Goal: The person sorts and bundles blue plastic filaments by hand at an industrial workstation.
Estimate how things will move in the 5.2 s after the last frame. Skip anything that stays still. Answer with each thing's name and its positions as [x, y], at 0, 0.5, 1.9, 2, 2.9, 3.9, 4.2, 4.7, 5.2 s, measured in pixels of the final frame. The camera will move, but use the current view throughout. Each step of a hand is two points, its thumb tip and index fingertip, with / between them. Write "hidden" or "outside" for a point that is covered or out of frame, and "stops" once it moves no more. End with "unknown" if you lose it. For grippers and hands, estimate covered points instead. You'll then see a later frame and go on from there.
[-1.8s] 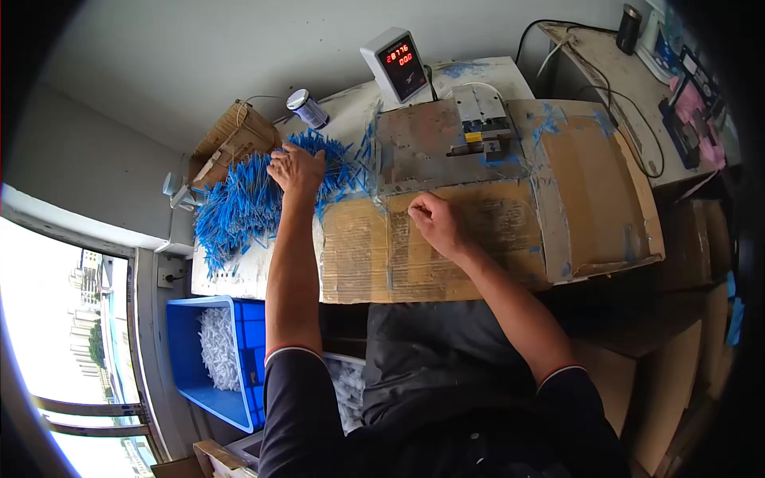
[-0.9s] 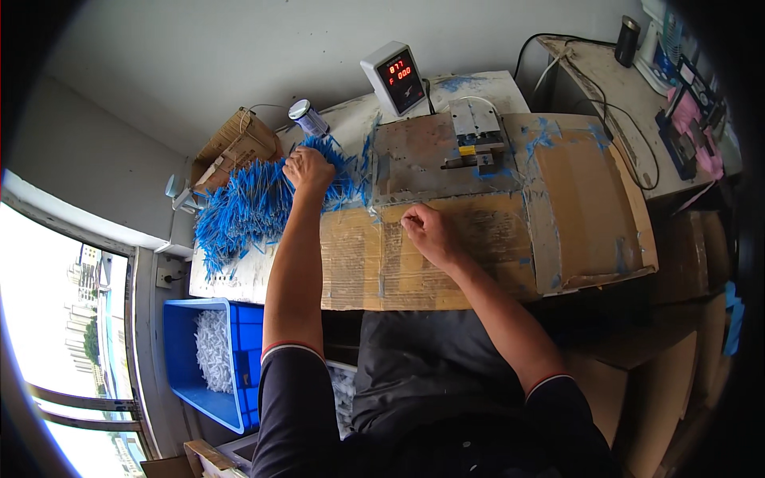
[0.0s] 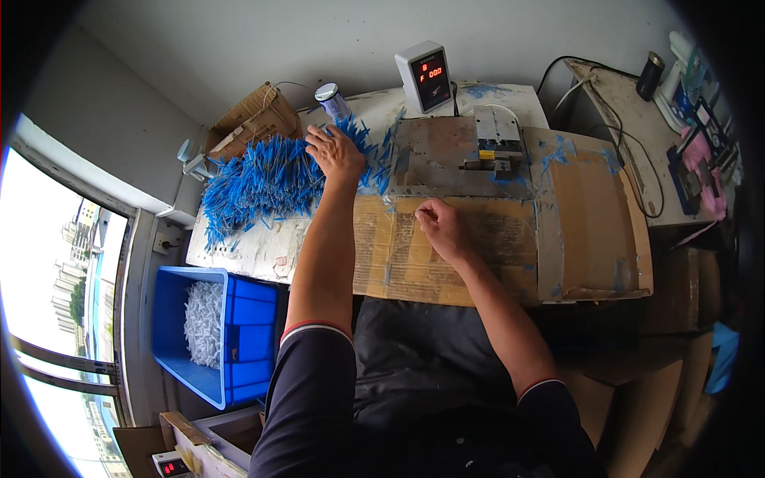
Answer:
large bundle of blue filaments: hidden hidden [307, 140] [299, 143] [302, 146] [303, 146] [293, 148] [296, 152] [252, 150]
left hand: [347, 149]/[327, 131] [353, 152]/[330, 138] [322, 152]/[321, 142] [314, 157]/[315, 149] [327, 162]/[319, 139] [329, 159]/[321, 146] [322, 160]/[317, 153] [323, 167]/[317, 156] [276, 150]/[274, 142]
right hand: [419, 214]/[421, 213] [421, 214]/[420, 214] [337, 157]/[336, 154] [330, 158]/[328, 156] [319, 151]/[319, 133] [337, 153]/[330, 143] [356, 167]/[349, 154] [342, 182]/[328, 164] [361, 175]/[349, 162]

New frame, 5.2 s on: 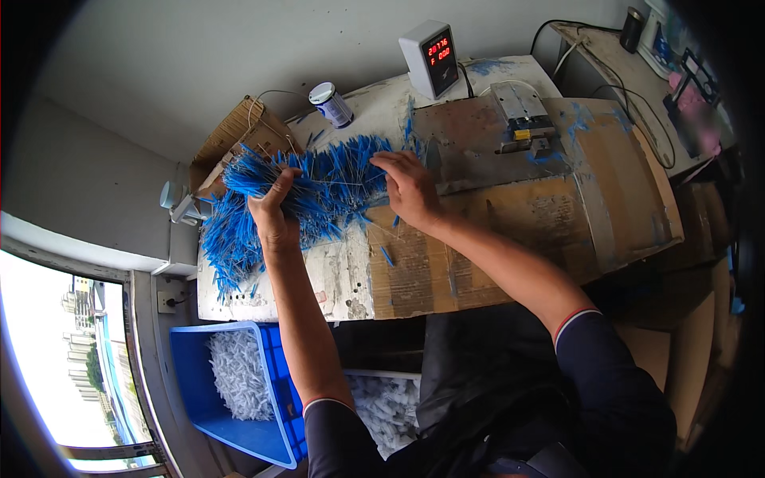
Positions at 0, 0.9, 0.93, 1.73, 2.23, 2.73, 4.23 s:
large bundle of blue filaments: [257, 177] [234, 196] [233, 198] [218, 199] [240, 207] [248, 219] [387, 154]
small bunch of blue filaments: hidden hidden hidden hidden hidden [374, 240] [507, 183]
left hand: [288, 170]/[282, 162] [221, 181]/[224, 175] [218, 183]/[221, 176] [195, 186]/[197, 183] [216, 196]/[216, 187] [223, 207]/[224, 198] [357, 141]/[363, 131]
right hand: [390, 180]/[375, 167] [380, 254]/[378, 252] [379, 254]/[377, 252] [386, 237]/[377, 239] [377, 225]/[377, 219] [382, 241]/[384, 235] [494, 199]/[489, 190]

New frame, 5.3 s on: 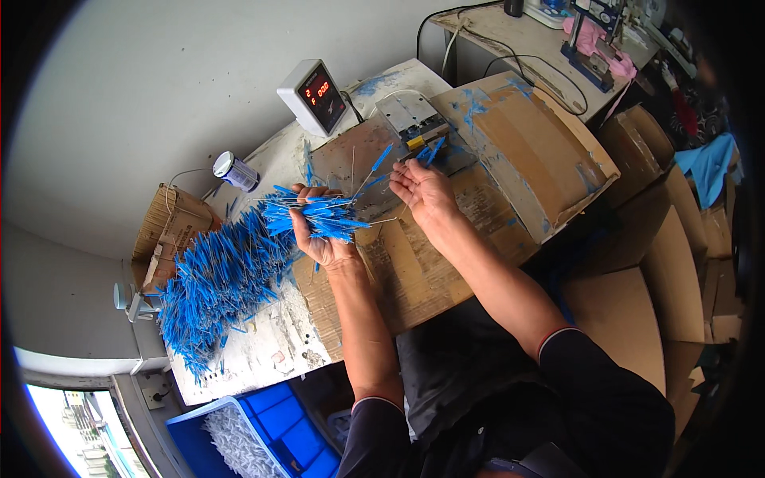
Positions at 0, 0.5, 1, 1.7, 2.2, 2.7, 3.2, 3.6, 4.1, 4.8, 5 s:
large bundle of blue filaments: [314, 214] [312, 212] [314, 209] [322, 205] [322, 204] [327, 209] [338, 201] [349, 199] [327, 210] [330, 206] [339, 198]
small bunch of blue filaments: [424, 158] [422, 163] [423, 162] [436, 172] [430, 183] [412, 172] [417, 132] [373, 154] [429, 161] [421, 173] [420, 161]
left hand: [287, 214]/[294, 188] [289, 211]/[291, 190] [294, 206]/[297, 190] [305, 196]/[304, 185] [307, 195]/[306, 183] [307, 200]/[309, 182] [326, 194]/[328, 174] [354, 189]/[355, 171] [318, 204]/[319, 174] [317, 202]/[318, 172] [342, 189]/[333, 168]
right hand: [409, 159]/[404, 165] [417, 168]/[412, 164] [420, 169]/[418, 168] [439, 174]/[437, 180] [418, 201]/[411, 172] [395, 177]/[396, 173] [402, 135]/[397, 140] [359, 163]/[359, 176] [418, 180]/[408, 173] [415, 182]/[413, 182] [409, 172]/[409, 178]

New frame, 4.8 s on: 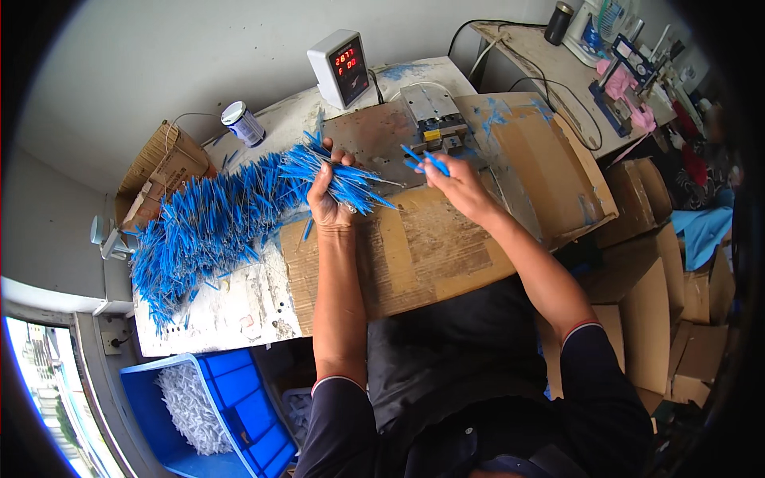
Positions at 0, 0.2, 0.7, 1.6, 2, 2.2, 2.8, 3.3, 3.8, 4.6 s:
large bundle of blue filaments: [335, 177] [345, 171] [343, 171] [337, 174] [341, 172] [347, 171] [346, 171] [368, 172] stops
small bunch of blue filaments: [432, 165] [434, 153] [423, 165] [409, 187] [422, 165] [411, 177] [444, 162] [401, 140] [408, 133] [433, 109]
left hand: [323, 170]/[329, 141] [350, 162]/[345, 141] [342, 159]/[342, 143] [327, 159]/[331, 148] [328, 158]/[335, 145] [339, 157]/[344, 144] [352, 160]/[347, 139] [390, 172]/[383, 150] [392, 173]/[379, 142] [391, 166]/[382, 151]
right hand: [424, 172]/[421, 172] [421, 160]/[419, 167] [416, 177]/[418, 180] [395, 202]/[394, 202] [400, 187]/[399, 175] [386, 192]/[385, 177] [427, 170]/[423, 170] [383, 158]/[382, 156] [389, 153]/[390, 156] [413, 119]/[414, 124]

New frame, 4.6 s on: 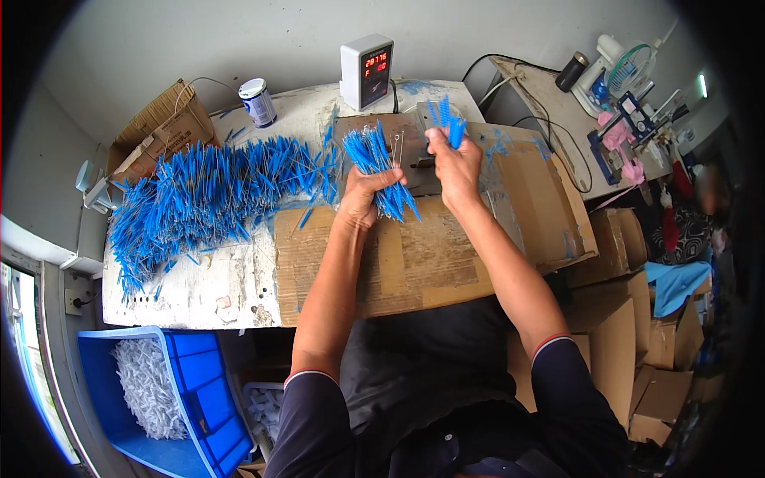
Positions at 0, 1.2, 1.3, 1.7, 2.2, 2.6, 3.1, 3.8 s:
large bundle of blue filaments: [379, 170] [384, 173] [376, 170] [361, 170] [385, 188] [385, 186] [371, 176] [369, 173]
small bunch of blue filaments: [451, 128] [426, 198] [434, 194] [489, 172] [423, 152] [490, 145] [423, 213] [448, 215]
left hand: [400, 172]/[394, 156] [404, 178]/[400, 161] [397, 169]/[390, 154] [374, 162]/[367, 147] [400, 204]/[404, 175] [403, 197]/[402, 171] [384, 171]/[383, 153] [389, 173]/[382, 149]
right hand: [430, 133]/[430, 137] [438, 182]/[441, 183] [448, 180]/[451, 181] [468, 178]/[466, 171] [411, 158]/[409, 160] [473, 136]/[468, 139] [412, 216]/[420, 212] [434, 226]/[428, 217]

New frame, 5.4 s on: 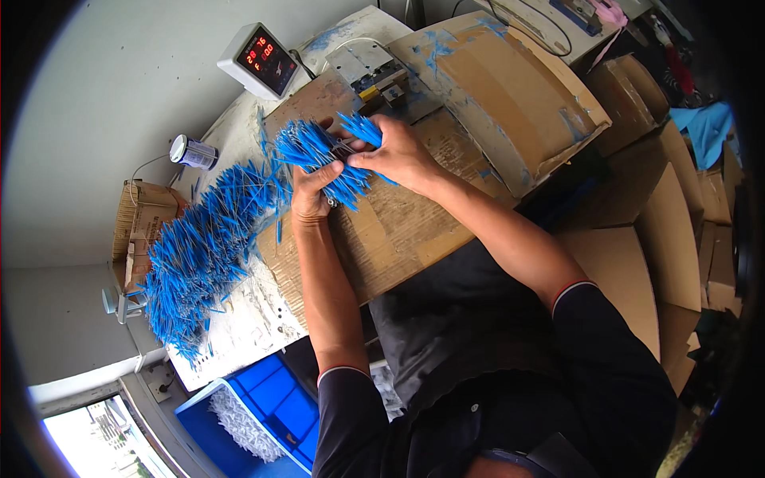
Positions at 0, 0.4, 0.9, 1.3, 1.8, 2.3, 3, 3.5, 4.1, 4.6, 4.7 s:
large bundle of blue filaments: [320, 161] [323, 159] [323, 160] [310, 160] [323, 159] [327, 156] [310, 160] [305, 170] [296, 164] [294, 169] [304, 167]
small bunch of blue filaments: [365, 131] [381, 132] [380, 141] [407, 122] [373, 160] [367, 167] [424, 143] [423, 130] [359, 196] [403, 158] [382, 125]
left hand: [344, 164]/[328, 123] [348, 159]/[331, 125] [340, 157]/[328, 122] [324, 153]/[313, 125] [339, 156]/[330, 125] [339, 154]/[335, 123] [319, 154]/[314, 126] [319, 169]/[318, 129] [286, 155]/[291, 127] [294, 161]/[289, 131] [317, 162]/[309, 127]
right hand: [350, 151]/[352, 131] [367, 155]/[374, 151] [368, 161]/[371, 159] [389, 140]/[389, 140] [380, 155]/[355, 148] [376, 151]/[347, 150] [402, 154]/[400, 158] [396, 134]/[399, 139] [371, 185]/[346, 182] [378, 180]/[369, 171] [369, 143]/[366, 138]

